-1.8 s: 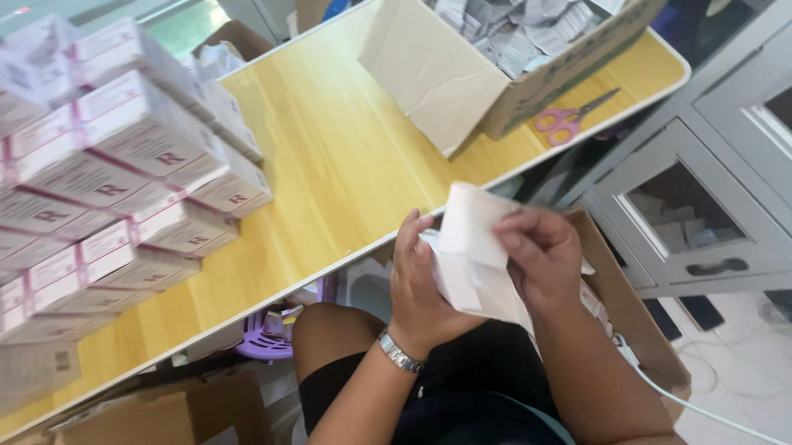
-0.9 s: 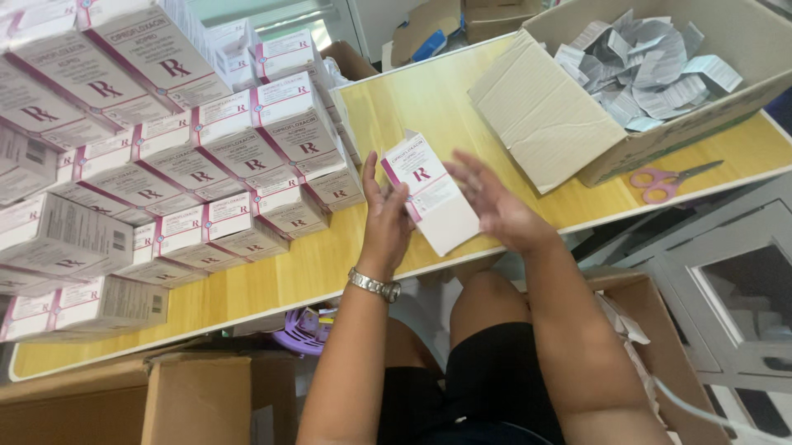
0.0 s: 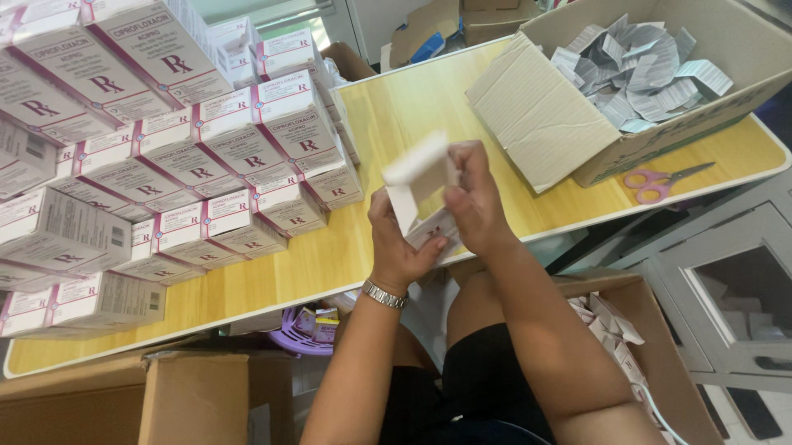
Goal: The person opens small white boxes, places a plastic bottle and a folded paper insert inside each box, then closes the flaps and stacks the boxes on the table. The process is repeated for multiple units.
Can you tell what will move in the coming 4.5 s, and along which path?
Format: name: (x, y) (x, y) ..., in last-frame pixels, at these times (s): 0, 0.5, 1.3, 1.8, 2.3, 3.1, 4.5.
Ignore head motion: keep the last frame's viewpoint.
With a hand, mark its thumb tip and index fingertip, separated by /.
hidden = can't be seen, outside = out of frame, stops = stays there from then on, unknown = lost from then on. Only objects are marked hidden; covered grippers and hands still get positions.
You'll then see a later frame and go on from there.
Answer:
white and pink Rx medicine box: (423, 198) (443, 219) (438, 216) (414, 197) (427, 188) stops
left hand: (446, 235)/(396, 186) (455, 236)/(422, 189) (454, 243)/(389, 187) (422, 221)/(366, 166) (433, 227)/(403, 161) (428, 226)/(412, 176) (435, 223)/(375, 169)
right hand: (446, 186)/(445, 155) (467, 157)/(465, 150) (446, 224)/(449, 188) (429, 284)/(439, 260) (436, 210)/(447, 165) (424, 222)/(447, 150) (457, 150)/(452, 142)

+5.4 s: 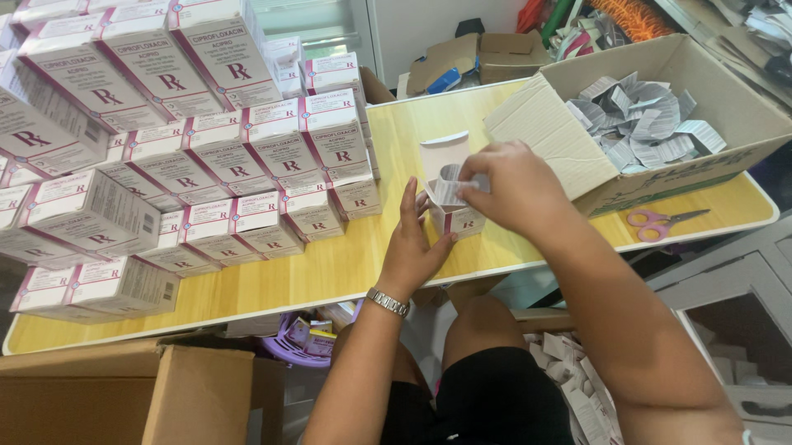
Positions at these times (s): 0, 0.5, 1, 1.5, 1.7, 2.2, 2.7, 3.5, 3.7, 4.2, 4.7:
white and pink Rx medicine box: (455, 205) (453, 201) (454, 202) (458, 191) (456, 193) (457, 187) stops
folded paper insert: (450, 189) (446, 187) (451, 189) (457, 181) (452, 183) (451, 184) (421, 186) stops
small clear plastic bottle: hidden hidden hidden hidden hidden hidden hidden hidden hidden outside (349, 285)
left hand: (454, 236)/(408, 177) (455, 236)/(410, 177) (451, 235)/(417, 182) (453, 236)/(422, 187) (451, 235)/(423, 186) (453, 236)/(425, 182) (411, 272)/(380, 227) outside outside outside (344, 321)/(369, 268)
right hand: (461, 196)/(467, 183) (452, 211)/(465, 200) (468, 197)/(466, 186) (458, 194)/(462, 186) (460, 186)/(461, 176) (463, 190)/(463, 178) (427, 242)/(428, 235) outside outside outside (312, 359)/(333, 247)

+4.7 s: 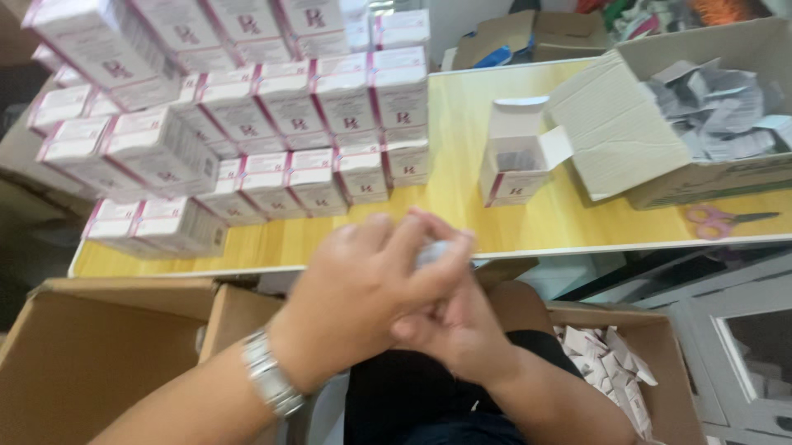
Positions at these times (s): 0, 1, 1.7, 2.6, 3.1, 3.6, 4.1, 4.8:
white and pink Rx medicine box: (516, 168) (509, 178) (526, 175) (524, 169) (524, 170) (523, 166) (518, 168) (479, 185)
small clear plastic bottle: (432, 257) (531, 171) (526, 169) hidden hidden hidden hidden hidden
left hand: (432, 291)/(471, 239) (522, 212)/(483, 146) (522, 209)/(502, 147) (511, 198)/(495, 142) (512, 199)/(505, 147) (511, 198)/(524, 159) (516, 200)/(505, 156) (488, 221)/(441, 177)
right hand: (402, 324)/(416, 218) (523, 186)/(523, 149) (584, 137)/(581, 125) (537, 158)/(534, 151) (542, 161)/(532, 156) (557, 165)/(540, 168) (517, 175)/(530, 159) (464, 208)/(495, 166)

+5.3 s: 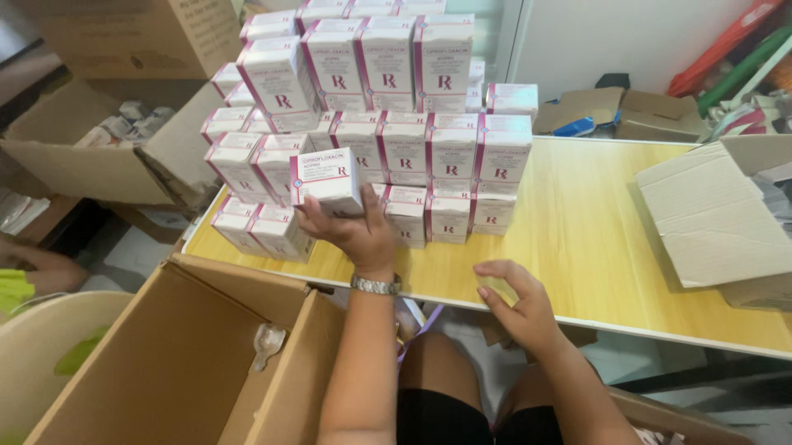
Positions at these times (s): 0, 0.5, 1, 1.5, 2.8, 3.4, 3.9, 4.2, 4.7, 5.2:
white and pink Rx medicine box: (327, 183) (333, 175) (354, 174) stops
white and pink Rx medicine box: hidden hidden hidden hidden outside (650, 258) (599, 236) (594, 234) (595, 236) (588, 240)
left hand: (367, 194)/(309, 201) (369, 192)/(314, 183) (607, 326)/(616, 298) (697, 438)/(716, 427) outside/(708, 406) (639, 278)/(628, 228) (599, 257)/(562, 201) (596, 260)/(560, 200) (601, 263)/(566, 202) (588, 239)/(560, 205)
right hand: (483, 289)/(482, 269) (473, 296)/(473, 286) (565, 313)/(561, 297) (772, 430)/(783, 422) outside (680, 260)/(685, 232) (639, 199)/(632, 175) (603, 221)/(601, 216) (602, 227)/(607, 220) (634, 233)/(629, 195)

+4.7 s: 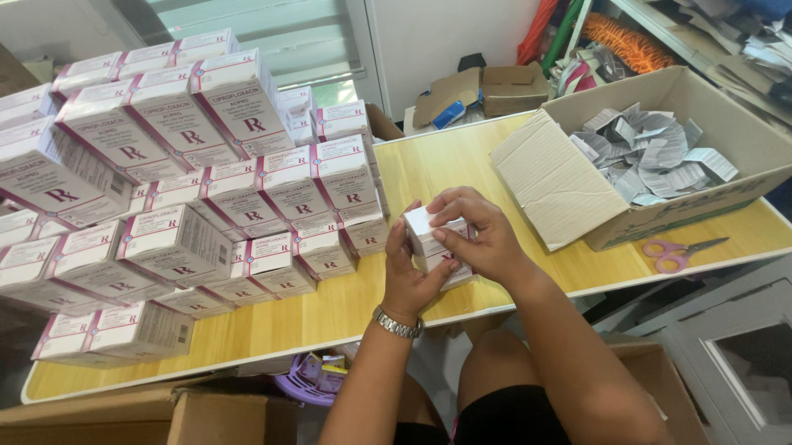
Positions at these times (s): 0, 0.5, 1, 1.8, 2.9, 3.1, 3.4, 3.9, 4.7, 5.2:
white and pink Rx medicine box: (437, 244) (437, 245) (443, 262) (456, 242) (449, 247) (450, 243) (453, 242) (466, 247) (460, 243) (452, 244)
folded paper insert: hidden hidden hidden hidden hidden hidden hidden hidden (688, 80) (409, 269)
left hand: (456, 263)/(402, 218) (438, 245)/(404, 218) (425, 236)/(448, 248) (449, 256)/(434, 220) (461, 268)/(433, 235) (458, 264)/(436, 235) (458, 264)/(425, 219) (480, 291)/(405, 218) (463, 277)/(407, 220) (433, 316)/(360, 286)
right hand: (437, 234)/(439, 227) (468, 231)/(452, 198) (456, 282)/(459, 228) (465, 270)/(462, 229) (456, 237)/(459, 211) (455, 234)/(463, 214) (448, 245)/(468, 202) (641, 122)/(638, 115) (696, 42)/(706, 44) (400, 232)/(397, 221)

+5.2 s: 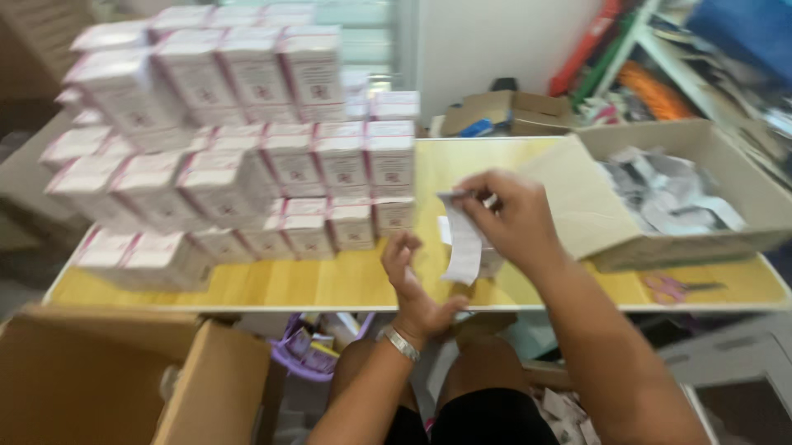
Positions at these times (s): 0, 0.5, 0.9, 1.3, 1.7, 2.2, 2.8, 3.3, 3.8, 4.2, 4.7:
folded paper insert: (462, 239) (400, 291) (388, 299) (373, 308) (303, 352) (308, 352) (477, 297) (532, 296) (466, 261) (424, 258) (414, 265)
small clear plastic bottle: hidden hidden hidden hidden hidden (182, 372) (340, 252) (496, 280) (450, 257) (442, 259) (435, 260)
left hand: (468, 292)/(410, 245) (326, 315)/(320, 288) (392, 319)/(401, 268) (256, 317)/(267, 281) (190, 373)/(187, 357) (171, 375)/(171, 360) (336, 241)/(310, 201) (504, 268)/(503, 230) (447, 248)/(431, 229) (434, 261)/(431, 242) (410, 263)/(410, 252)
right hand: (462, 202)/(461, 191) (400, 263)/(405, 254) (390, 271)/(395, 264) (372, 274)/(374, 269) (284, 314)/(284, 303) (293, 321)/(290, 315) (470, 258)/(487, 253) (512, 257)/(505, 237) (443, 287)/(465, 243) (438, 280)/(456, 243) (430, 278)/(449, 241)

